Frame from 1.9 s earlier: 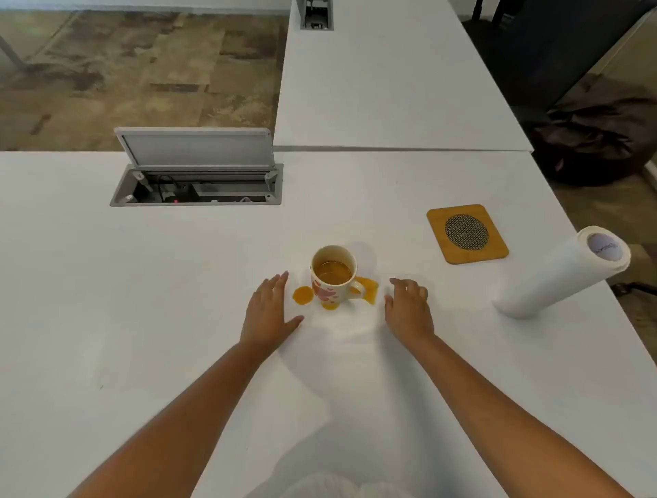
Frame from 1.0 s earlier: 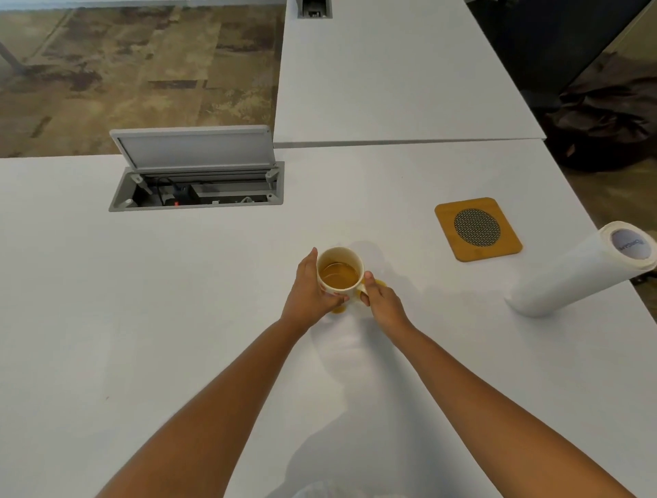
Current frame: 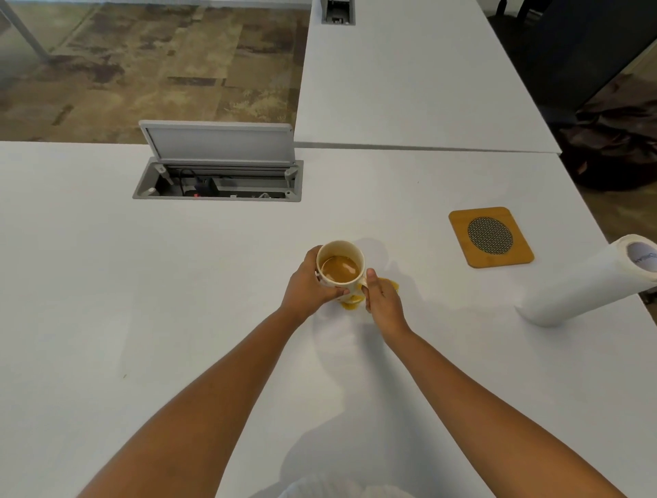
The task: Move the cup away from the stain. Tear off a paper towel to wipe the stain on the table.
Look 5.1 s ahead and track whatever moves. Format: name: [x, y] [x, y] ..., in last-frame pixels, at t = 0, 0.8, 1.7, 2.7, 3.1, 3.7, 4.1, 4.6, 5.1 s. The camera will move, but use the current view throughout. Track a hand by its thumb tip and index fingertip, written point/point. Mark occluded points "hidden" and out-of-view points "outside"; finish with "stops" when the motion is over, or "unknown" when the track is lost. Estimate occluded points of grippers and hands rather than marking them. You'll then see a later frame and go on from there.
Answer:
cream mug with pink pattern: [341, 269] [248, 273] [219, 283] stops
white paper towel roll: [592, 282] [592, 282] [592, 282] [592, 282] [592, 282] [592, 282] [592, 282] [611, 274] [530, 286]
left hand: [353, 289]/[331, 249] [261, 293]/[236, 254] [233, 303]/[206, 267] [216, 281]/[188, 251] [254, 261]/[246, 229] [385, 286]/[369, 246] [447, 289]/[434, 251] [456, 299]/[442, 265] [447, 289]/[439, 269]
right hand: [371, 269]/[364, 296] [276, 270]/[268, 289] [247, 277]/[245, 300] [272, 275]/[268, 282] [324, 265]/[322, 266] [427, 270]/[418, 269] [518, 271]/[510, 271] [589, 279]/[642, 261] [543, 277]/[561, 266]

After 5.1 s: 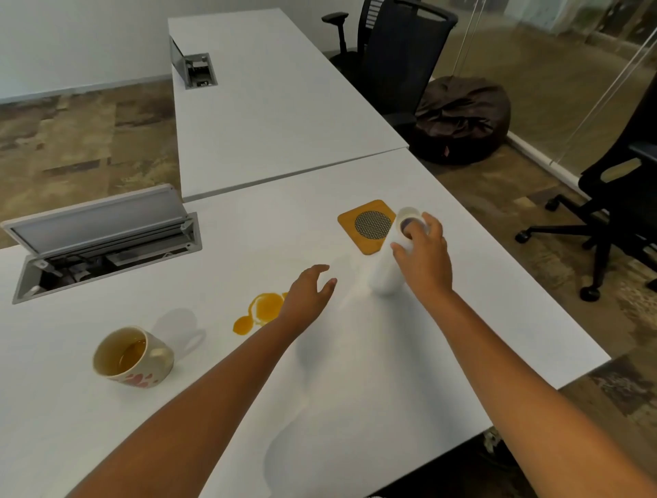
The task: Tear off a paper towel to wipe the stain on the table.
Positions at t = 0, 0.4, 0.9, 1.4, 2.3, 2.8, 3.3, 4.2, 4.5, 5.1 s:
white paper towel roll: [394, 253] [350, 279] [355, 283] [343, 297] [339, 299] [339, 299] [339, 299] [335, 279] [335, 260] [348, 254]
white paper towel sheet: hidden hidden [386, 281] [406, 281] [401, 297] [399, 297] [399, 295] [409, 292] [424, 291] [454, 302]
left hand: [334, 277]/[326, 264] [351, 241]/[349, 250] [349, 259]/[358, 244] [337, 259]/[335, 252] [339, 262]/[352, 254] [341, 266]/[354, 256] [340, 266]/[351, 255] [319, 252]/[333, 244] [308, 239]/[322, 229] [325, 237]/[337, 229]
right hand: [395, 242]/[405, 229] [340, 260]/[350, 243] [383, 262]/[395, 231] [430, 241]/[422, 239] [386, 256]/[385, 252] [387, 258]/[386, 258] [378, 275]/[386, 253] [417, 281]/[422, 293] [441, 276]/[447, 287] [486, 277]/[487, 288]

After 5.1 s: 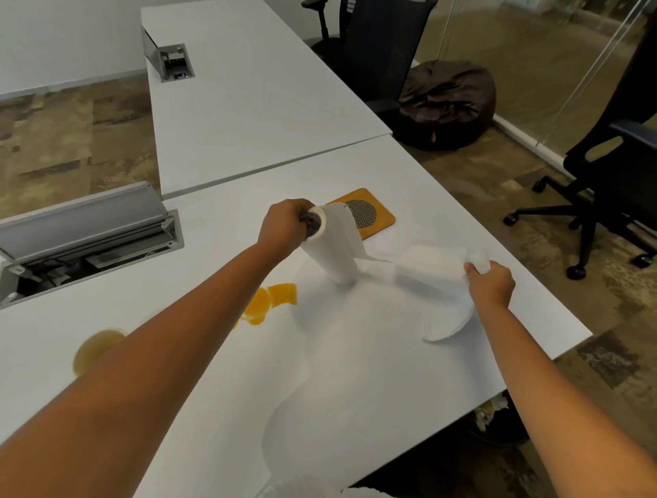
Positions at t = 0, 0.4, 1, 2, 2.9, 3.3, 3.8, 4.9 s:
white paper towel roll: [331, 244] [348, 244] [322, 240] [355, 245] [443, 234] [448, 235] [449, 235] [437, 255]
white paper towel sheet: [436, 287] [418, 300] [417, 310] [369, 356] [379, 333] [374, 315] [369, 315] [281, 291]
left hand: [304, 228]/[316, 219] [322, 224]/[333, 212] [296, 221]/[309, 208] [348, 222]/[351, 208] [346, 331]/[332, 318] [336, 318]/[327, 321] [326, 314]/[321, 309] [292, 270]/[316, 270]
right hand: [468, 261]/[469, 272] [404, 276]/[415, 248] [403, 281]/[399, 284] [336, 256]/[367, 205] [418, 225]/[462, 209] [413, 247]/[449, 239] [414, 258]/[450, 255] [304, 274]/[303, 255]

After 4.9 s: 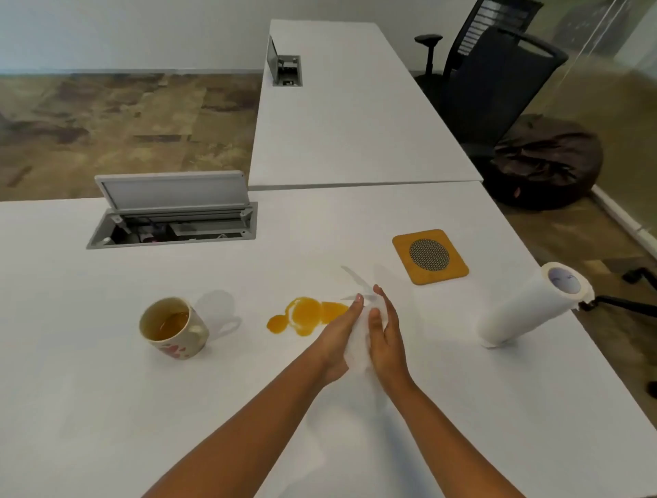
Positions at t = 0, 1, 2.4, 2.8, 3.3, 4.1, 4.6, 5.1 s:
white paper towel sheet: [360, 323] [350, 298] [289, 300] [362, 273] [319, 305] [278, 266] [368, 274] [348, 308]
left hand: [362, 299]/[383, 304] [240, 322]/[247, 303] [239, 326]/[237, 302] [236, 328]/[237, 305] [237, 327]/[238, 305] [245, 323]/[234, 300] [243, 325]/[235, 305] [242, 327]/[236, 305]
right hand: [372, 305]/[373, 285] [369, 276]/[373, 255] [263, 322]/[256, 303] [350, 279]/[353, 260] [308, 321]/[312, 303] [264, 287]/[259, 267] [358, 276]/[361, 259] [332, 315]/[344, 295]

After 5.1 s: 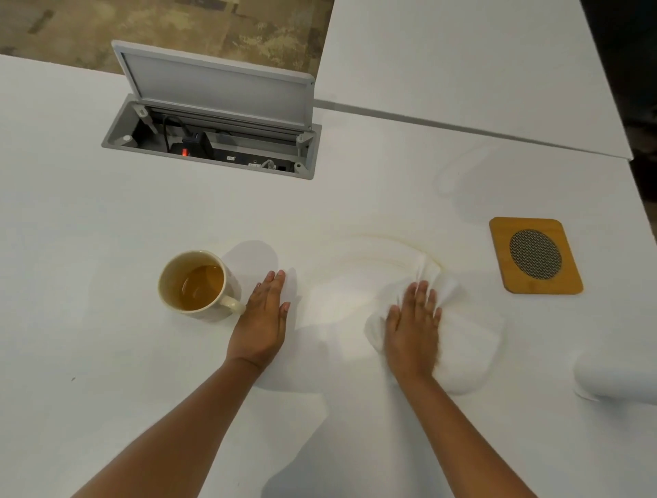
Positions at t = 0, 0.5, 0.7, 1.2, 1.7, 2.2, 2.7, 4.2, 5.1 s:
white paper towel sheet: [439, 329] [413, 329] [412, 330] [429, 301] [379, 246] [313, 359] [316, 383] [354, 387] [328, 380]
right hand: [395, 307]/[415, 284] [438, 349]/[461, 334] [434, 334]/[436, 333] [427, 297]/[444, 272] [372, 241]/[387, 215] [321, 384]/[307, 345] [300, 377]/[284, 341] [353, 386]/[358, 341] [302, 365]/[289, 326]

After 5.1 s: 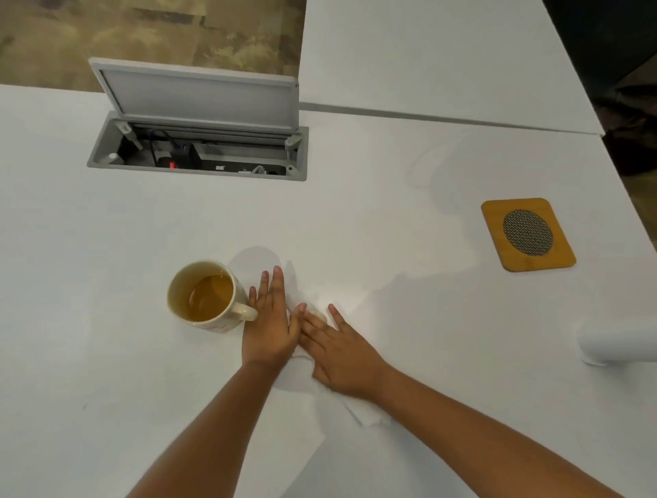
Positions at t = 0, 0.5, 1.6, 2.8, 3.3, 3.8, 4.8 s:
white paper towel sheet: [344, 375] [337, 331] [358, 253] [361, 350] [465, 380] [361, 354] [374, 341]
left hand: [298, 299]/[276, 267] [300, 300]/[277, 268] [302, 301]/[275, 268] [306, 313]/[294, 284] [308, 344]/[308, 318] [295, 366]/[297, 344] [156, 314]/[142, 289]
right hand: [316, 363]/[298, 327] [306, 311]/[290, 284] [351, 233]/[344, 202] [355, 351]/[351, 316] [465, 372]/[490, 357] [373, 323]/[370, 296] [378, 347]/[371, 310]

